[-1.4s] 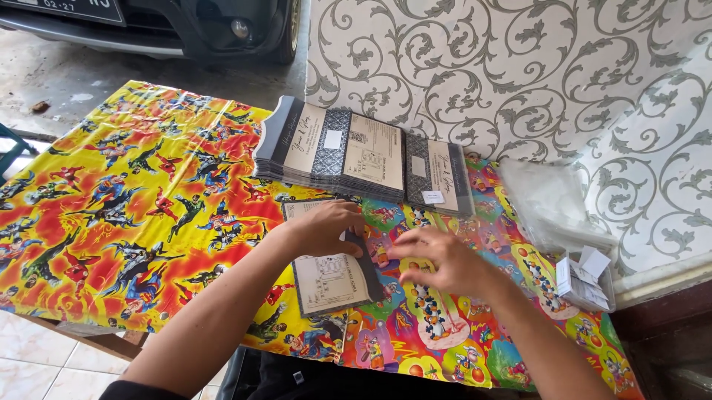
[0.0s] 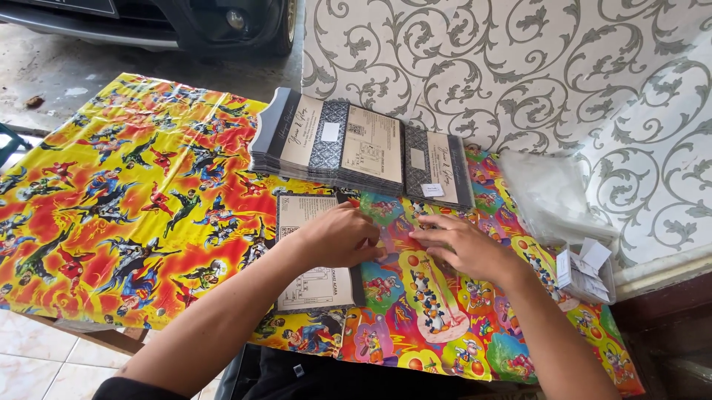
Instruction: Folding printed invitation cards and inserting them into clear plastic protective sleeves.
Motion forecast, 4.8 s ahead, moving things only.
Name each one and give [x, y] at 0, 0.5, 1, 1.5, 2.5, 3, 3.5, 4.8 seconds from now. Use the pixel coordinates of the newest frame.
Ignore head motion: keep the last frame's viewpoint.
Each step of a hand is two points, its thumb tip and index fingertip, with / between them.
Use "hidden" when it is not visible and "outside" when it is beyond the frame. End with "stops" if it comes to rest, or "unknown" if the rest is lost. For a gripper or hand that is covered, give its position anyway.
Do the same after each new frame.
left hand: [381, 254]/[369, 247] [383, 247]/[383, 230] [374, 259]/[381, 226] [395, 252]/[391, 244] [395, 280]/[399, 251] [400, 281]/[400, 250] [400, 280]/[398, 249] [403, 258]/[397, 249]
right hand: [426, 251]/[411, 235] [423, 242]/[400, 234] [439, 238]/[430, 223] [421, 240]/[419, 227] [412, 234]/[408, 226] [420, 231]/[421, 232] [434, 221]/[433, 224] [442, 230]/[446, 221]

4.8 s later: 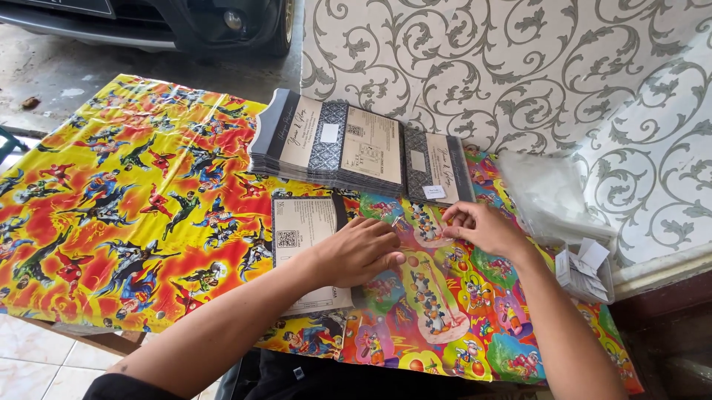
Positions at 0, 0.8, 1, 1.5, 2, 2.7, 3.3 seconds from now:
folded grey and cream invitation card: [310, 247] [306, 274] [306, 281] [328, 279] [391, 210] [399, 299] [396, 302]
clear plastic sleeve: [409, 261] [411, 262] [410, 263] [419, 265] hidden hidden [422, 226]
left hand: [402, 258]/[396, 250] [343, 239]/[354, 224] [343, 247]/[341, 230] [337, 234]/[332, 225] [333, 196]/[339, 200] [375, 254]/[390, 252] [373, 257]/[387, 256]
right hand: [441, 230]/[444, 222] [451, 218]/[446, 214] [452, 213]/[446, 212] [430, 236]/[427, 229] [434, 225]/[447, 218] [427, 233]/[431, 234] [448, 222]/[443, 224]

